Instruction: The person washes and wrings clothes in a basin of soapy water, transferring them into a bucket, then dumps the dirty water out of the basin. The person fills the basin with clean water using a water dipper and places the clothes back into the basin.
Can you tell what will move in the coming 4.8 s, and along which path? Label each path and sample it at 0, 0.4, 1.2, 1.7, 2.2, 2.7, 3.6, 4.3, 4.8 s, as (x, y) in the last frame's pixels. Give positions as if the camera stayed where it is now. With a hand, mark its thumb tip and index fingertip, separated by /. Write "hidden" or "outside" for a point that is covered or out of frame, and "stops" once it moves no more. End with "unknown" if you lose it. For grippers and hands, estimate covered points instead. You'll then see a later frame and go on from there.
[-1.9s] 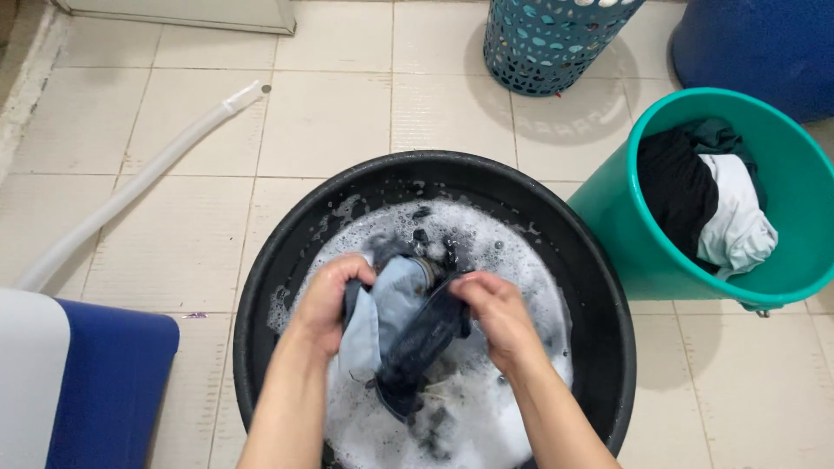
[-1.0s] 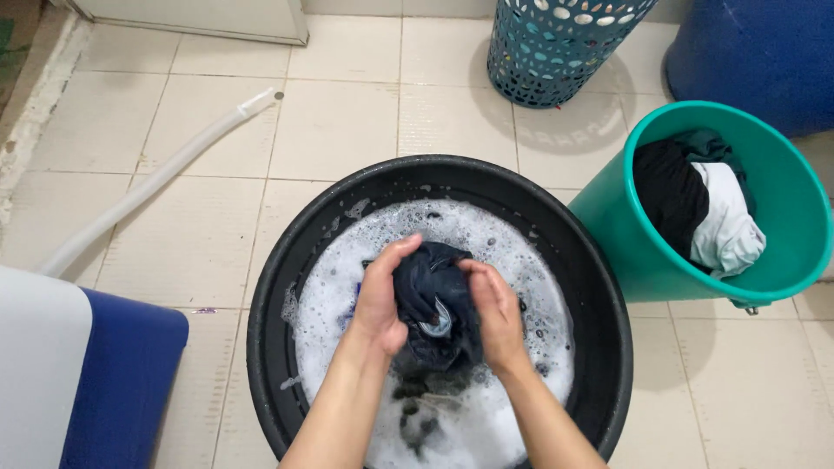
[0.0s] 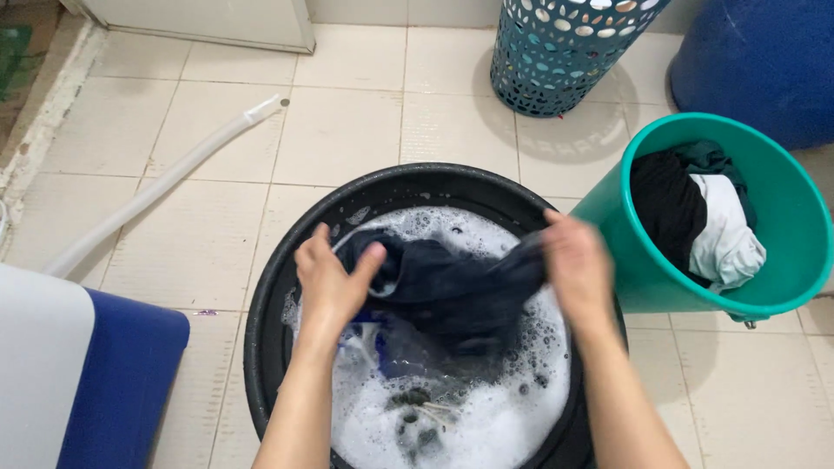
dark navy shorts: (453, 289) (429, 276) (483, 239) (432, 283) (429, 291) (410, 262) (554, 272) (421, 255) (424, 273)
left hand: (374, 244)/(313, 225) (420, 292)/(396, 278) (431, 271)/(434, 266) (412, 286)/(386, 286) (384, 261)/(347, 237) (402, 288)/(365, 253) (440, 320)/(442, 288) (408, 304)/(388, 272) (410, 309)/(378, 245)
right hand: (552, 230)/(551, 215) (463, 330)/(481, 307) (565, 175)/(571, 161) (488, 284)/(490, 275) (438, 295)/(467, 268) (442, 299)/(447, 282) (653, 235)/(677, 228) (493, 268)/(484, 241) (465, 317)/(469, 297)

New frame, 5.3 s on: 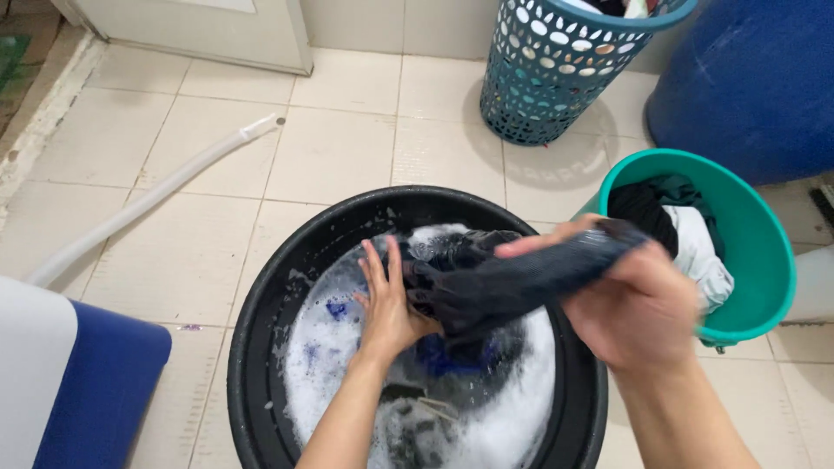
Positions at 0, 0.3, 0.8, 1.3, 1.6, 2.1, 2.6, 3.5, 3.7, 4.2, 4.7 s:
dark navy shorts: (502, 284) (495, 282) (486, 333) (462, 288) (458, 294) (447, 343) (436, 317) (470, 289) (468, 266) (435, 343) (435, 355)
left hand: (443, 329)/(388, 232) (421, 290)/(417, 263) (478, 356)/(485, 297) (384, 276)/(422, 267) (366, 249)/(411, 250) (445, 258)/(458, 276) (437, 270)/(415, 252) (442, 281)/(414, 265) (381, 241)/(386, 241) (440, 266)/(441, 270) (449, 301)/(448, 290)
right hand: (607, 254)/(561, 249) (630, 297)/(613, 291) (532, 285)/(474, 289) (536, 267)/(507, 252) (556, 252)/(500, 250) (443, 432)/(447, 406) (445, 393)/(430, 385) (514, 270)/(499, 254) (515, 251)/(546, 211) (425, 429)/(430, 441) (418, 449)/(422, 441)

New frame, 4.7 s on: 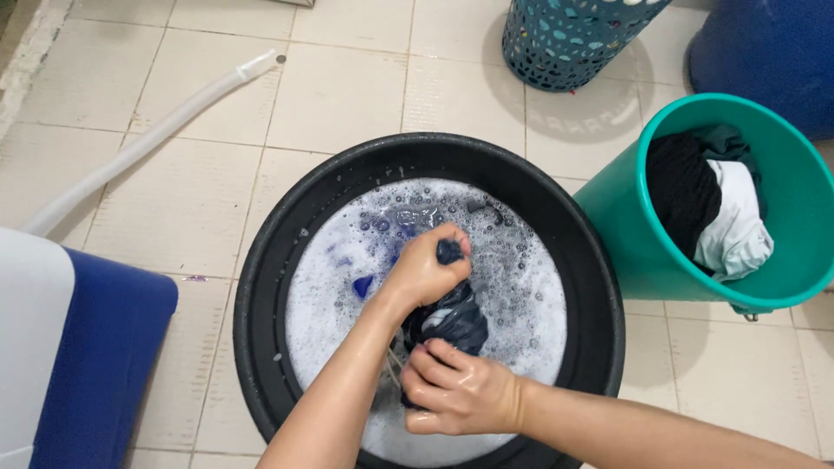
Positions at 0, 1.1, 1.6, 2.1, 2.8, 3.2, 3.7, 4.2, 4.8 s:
dark navy shorts: (446, 319) outside (756, 202) stops
royal blue garment with white trim: (365, 283) (365, 283) (365, 283) (365, 283) (403, 289) (445, 250) (417, 245) (425, 270) (417, 276)
left hand: (464, 265)/(464, 253) (623, 201)/(607, 194) (408, 245)/(403, 235) (385, 235)/(381, 238) (393, 256)/(417, 247) (367, 216)/(382, 224) (365, 238)/(370, 242) (405, 229)/(423, 238) (348, 234)/(382, 247)
right hand: (423, 413)/(427, 405) (831, 169)/outside (598, 239)/(616, 195) (432, 294)/(466, 261) (349, 303)/(376, 298) (510, 191)/(555, 180) (399, 286)/(413, 279) (434, 225)/(447, 243) (422, 295)/(433, 272)

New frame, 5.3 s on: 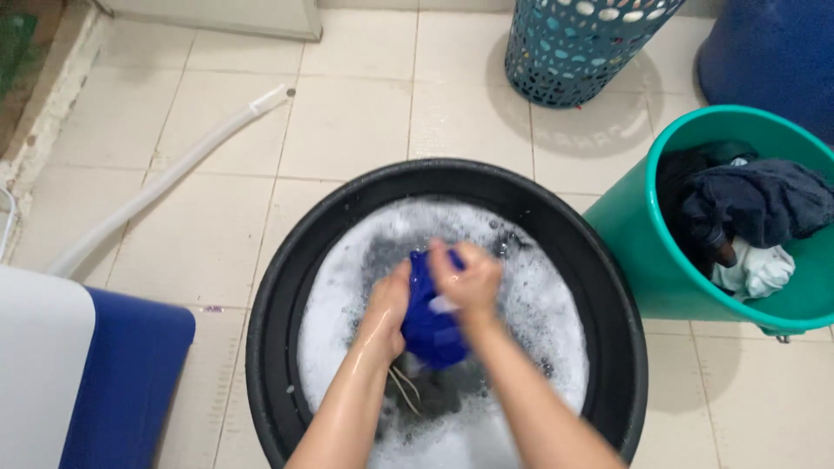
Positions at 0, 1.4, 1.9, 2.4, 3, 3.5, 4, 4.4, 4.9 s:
royal blue garment with white trim: (434, 313) (496, 300) (462, 287) (473, 281) (490, 347) (535, 339) (493, 350) outside (714, 184)
left hand: (404, 261)/(420, 267) (489, 330)/(496, 276) (410, 245)/(445, 245) (466, 262)/(447, 251) (504, 259)/(513, 277) (571, 326)/(551, 312) (540, 297)/(520, 309) (518, 229)/(538, 267) (429, 247)/(452, 272)
right hand: (434, 243)/(449, 262) (521, 271)/(488, 282) (513, 253)/(471, 258) (557, 266)/(474, 252) (496, 396)/(526, 395) (474, 430)/(472, 423) (505, 409)/(510, 393) outside (655, 203)/(693, 166)

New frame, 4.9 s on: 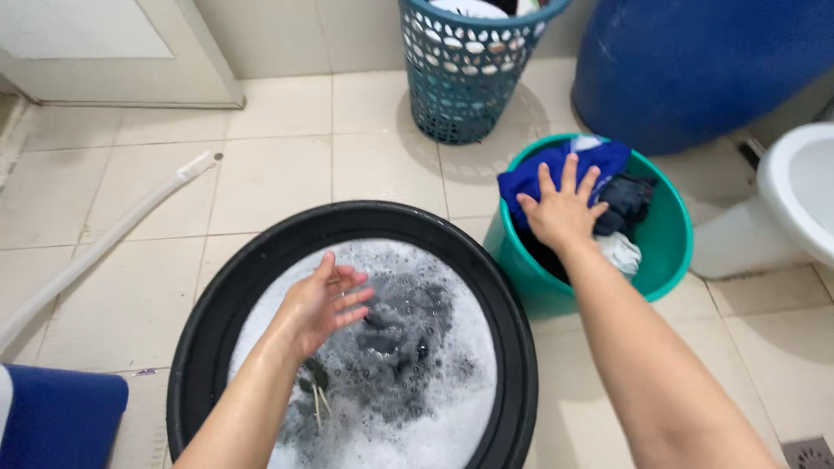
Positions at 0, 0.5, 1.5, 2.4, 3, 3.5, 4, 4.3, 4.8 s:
black sock: hidden hidden (338, 284) (348, 313) (356, 304) (394, 331) (345, 288) (359, 303) (340, 293)
left hand: (324, 253)/(350, 273) (290, 279)/(312, 289) (325, 289)/(338, 291) (282, 312)/(293, 304) (309, 273)/(331, 284) (316, 338)/(323, 324) (343, 283)/(330, 273) (345, 273)/(335, 275) (327, 267)/(311, 264)
right hand: (519, 193)/(544, 160) (421, 278)/(427, 263) (294, 278)/(317, 305) (346, 288)/(351, 287) (347, 249)/(360, 266) (402, 361)/(388, 351) (336, 276)/(341, 267) (371, 269)/(356, 279) (393, 274)/(349, 285)

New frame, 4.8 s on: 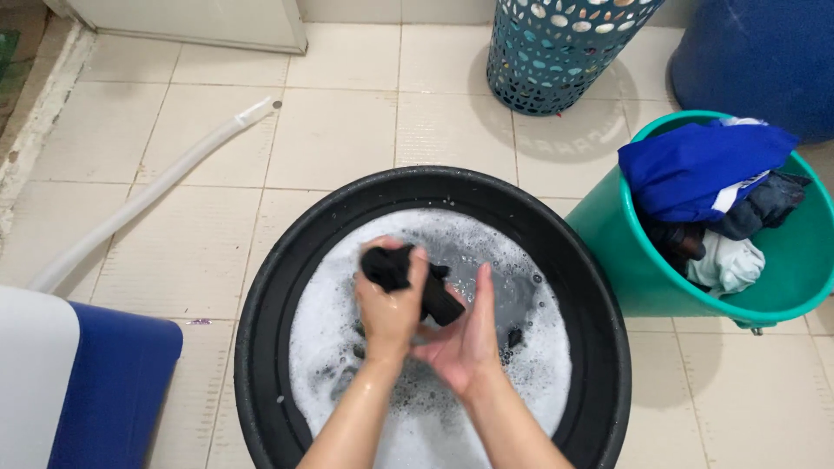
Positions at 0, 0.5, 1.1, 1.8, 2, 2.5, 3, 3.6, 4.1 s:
black sock: (410, 279) (434, 312) (528, 288) (712, 276) stops
black sock: (513, 339) (513, 339) (513, 339) (513, 339) (513, 339) (451, 329) (447, 299) (438, 270) (438, 270)
left hand: (421, 251)/(401, 245) (442, 252)/(460, 273) (562, 313)/(542, 297) (526, 258)/(508, 260) (453, 266)/(440, 271) (426, 306)/(444, 300) (382, 286)/(381, 288) (389, 313)/(375, 314) (356, 393)/(331, 357)
right hand: (488, 265)/(431, 273) (432, 311)/(455, 326) (496, 390)/(493, 384) (554, 317)/(559, 307) (505, 318)/(525, 296) (431, 322)/(433, 319) (474, 262)/(493, 281) (413, 425)/(433, 342) (462, 385)/(502, 379)

